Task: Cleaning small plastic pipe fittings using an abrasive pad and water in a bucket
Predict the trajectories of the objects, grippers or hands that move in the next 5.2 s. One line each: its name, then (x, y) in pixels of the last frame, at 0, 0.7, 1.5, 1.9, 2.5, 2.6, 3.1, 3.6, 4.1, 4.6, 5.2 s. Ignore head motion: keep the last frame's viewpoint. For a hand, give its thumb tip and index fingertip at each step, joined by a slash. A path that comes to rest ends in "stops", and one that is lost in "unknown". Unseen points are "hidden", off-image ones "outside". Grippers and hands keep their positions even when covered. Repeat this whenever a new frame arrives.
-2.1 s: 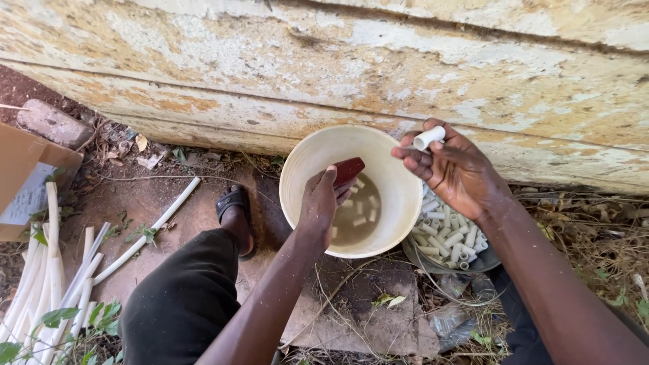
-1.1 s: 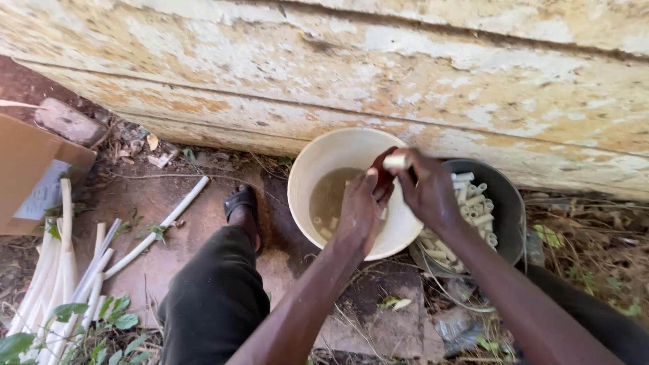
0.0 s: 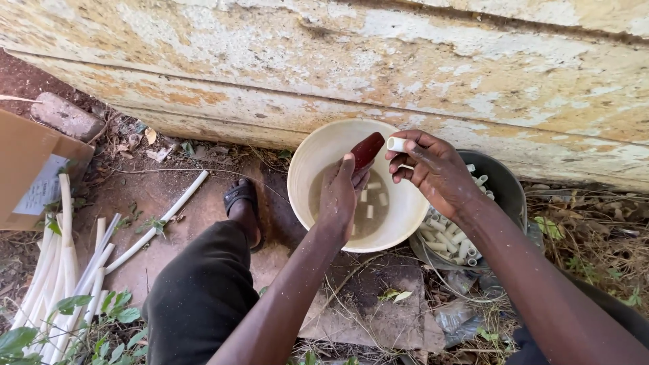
dark red abrasive pad: (365, 152) (383, 160) (384, 159) (383, 159) (373, 156) (372, 153) (388, 156) (354, 156) (373, 157) (378, 152) (382, 156)
short white pipe fitting: (400, 145) (395, 160) (398, 157) (413, 137) (405, 155) (394, 165) (418, 138) (408, 152) (398, 154) (395, 155) (403, 150)
left hand: (346, 156)/(349, 159) (366, 166)/(387, 175) (366, 165)/(385, 169) (361, 166)/(368, 164) (352, 160)/(356, 160) (353, 163)/(357, 162) (363, 166)/(372, 159) (332, 156)/(340, 155) (351, 157)/(365, 156) (372, 159)/(387, 153) (373, 162)/(391, 163)
right hand: (407, 144)/(392, 138) (395, 159)/(395, 151) (393, 164)/(391, 158) (413, 143)/(411, 131) (414, 163)/(401, 147) (393, 172)/(389, 156) (414, 142)/(412, 132) (402, 154)/(405, 145) (389, 161)/(398, 136) (392, 156)/(392, 145) (394, 158)/(391, 148)

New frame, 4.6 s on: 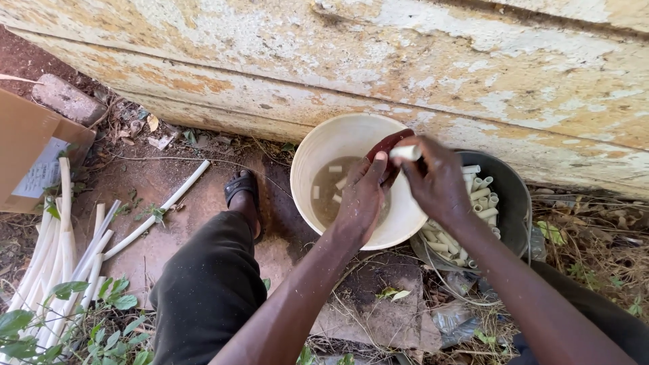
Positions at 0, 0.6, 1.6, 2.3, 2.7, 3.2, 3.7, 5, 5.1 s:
short white pipe fitting: (405, 153) (412, 149) (416, 147) (421, 134) (404, 150) (403, 150) (398, 148) (398, 157) (409, 150)
left hand: (381, 156)/(396, 152) (381, 159)/(400, 161) (367, 153)/(373, 154) (370, 154)/(372, 154) (373, 153)/(376, 155) (370, 155)/(380, 152) (370, 154)/(374, 149) (377, 157)/(389, 145) (374, 160)/(382, 152)
right hand: (401, 154)/(401, 143) (403, 157)/(401, 146) (423, 143)/(406, 137) (419, 139)/(412, 128) (402, 152)/(400, 136) (395, 157)/(399, 145) (398, 154)/(402, 137) (398, 158)/(393, 145) (406, 151)/(402, 142)

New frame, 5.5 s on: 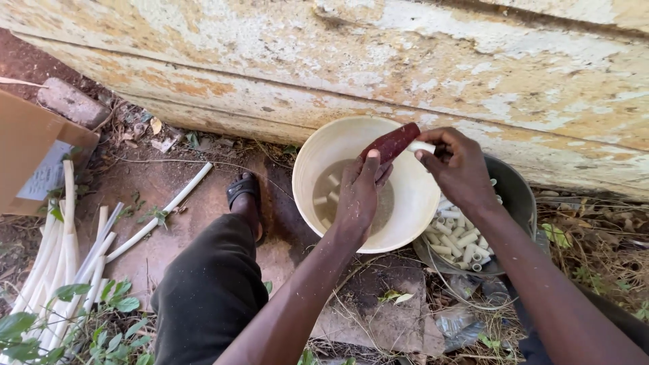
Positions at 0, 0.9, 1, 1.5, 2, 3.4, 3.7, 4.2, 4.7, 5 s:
dark red abrasive pad: (391, 144) (394, 154) (391, 152) (394, 162) (389, 160) (387, 153) (388, 153) (391, 161) (371, 155) (369, 158)
short white pipe fitting: (421, 147) (414, 152) (405, 160) (411, 158) (424, 145) (422, 149) (403, 160) (397, 175) (435, 147) (430, 155)
left hand: (372, 154)/(379, 153) (389, 163)/(399, 152) (389, 165)/(399, 146) (392, 170)/(404, 152) (376, 158)/(377, 153) (365, 153)/(373, 152) (372, 156)/(381, 154) (376, 162)/(397, 164) (356, 152)/(356, 155) (356, 151)/(356, 155)
right hand: (422, 153)/(422, 138) (412, 153)/(412, 144) (405, 157)/(404, 146) (409, 154)/(407, 148) (427, 147)/(423, 130) (427, 144)/(415, 136) (407, 163)/(403, 146) (402, 173)/(393, 162) (426, 154)/(428, 140) (417, 154)/(421, 147)

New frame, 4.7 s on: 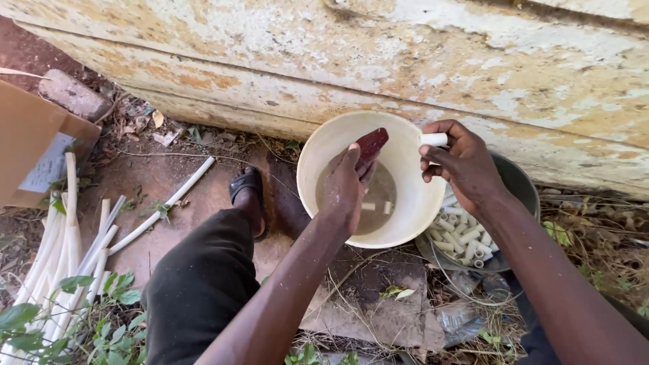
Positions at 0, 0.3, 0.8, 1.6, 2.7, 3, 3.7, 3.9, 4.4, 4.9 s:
dark red abrasive pad: (369, 148) (366, 152) (349, 147) (331, 155) (381, 177) (376, 171) (369, 166) (356, 157) (347, 151) (343, 150)
short white pipe fitting: (433, 140) (428, 148) (372, 164) (370, 165) (418, 172) (414, 159) (423, 161) (468, 184) hidden hidden
left hand: (354, 146)/(354, 149) (354, 144)/(354, 149) (336, 140)/(340, 147) (318, 152)/(329, 153) (370, 164)/(371, 173) (365, 159)/(367, 168) (357, 155)/(363, 161) (348, 146)/(360, 147) (337, 145)/(344, 148) (328, 141)/(345, 152)
right hand: (424, 147)/(426, 134) (415, 147)/(419, 140) (366, 171)/(368, 159) (369, 156)/(362, 160) (414, 149)/(403, 160) (433, 131)/(400, 141) (425, 157)/(421, 156) (465, 193)/(462, 177) (382, 184)/(380, 163) (339, 189)/(344, 182)

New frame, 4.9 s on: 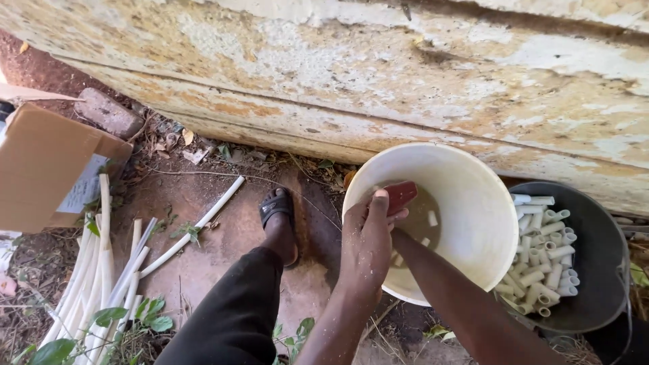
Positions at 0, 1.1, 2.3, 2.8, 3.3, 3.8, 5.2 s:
dark red abrasive pad: (399, 197) (390, 193) (511, 288) (513, 292) (528, 204) (531, 204) (517, 211)
handful of short white pipe fittings: hidden (390, 227) (598, 297) (578, 314) (568, 205) (629, 180) (538, 216)
left hand: (384, 190)/(397, 195) (377, 181)/(389, 180) (502, 289)/(492, 245) (503, 322)/(522, 273) (506, 210)/(532, 180) (493, 212)/(509, 186) (514, 224)/(521, 182)
right hand: (369, 210)/(373, 200) (381, 199)/(374, 218) (571, 302)/(570, 272) (557, 314)/(562, 282) (527, 211)/(532, 184) (592, 179)/(595, 158) (529, 206)/(533, 198)

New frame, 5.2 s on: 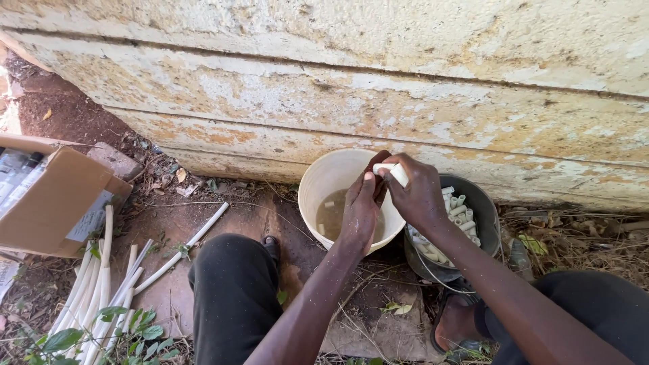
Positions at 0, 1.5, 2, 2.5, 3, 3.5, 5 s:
dark red abrasive pad: (376, 168) (388, 171) (387, 167) (380, 168) (380, 169) (383, 169) (383, 183)
handful of short white pipe fittings: (392, 172) (402, 179) (424, 155) (422, 162) (422, 162) (430, 161) (398, 171)
left hand: (371, 172)/(380, 155) (376, 176)/(390, 164) (369, 169)/(381, 161) (365, 167)/(377, 163) (365, 169)/(377, 163) (367, 167)/(378, 162) (376, 176)/(387, 167)
right hand: (385, 166)/(390, 164) (395, 172)/(391, 167) (411, 156)/(408, 145) (402, 162)/(407, 153) (404, 163)/(406, 153) (441, 140)/(416, 145) (390, 167)/(395, 163)

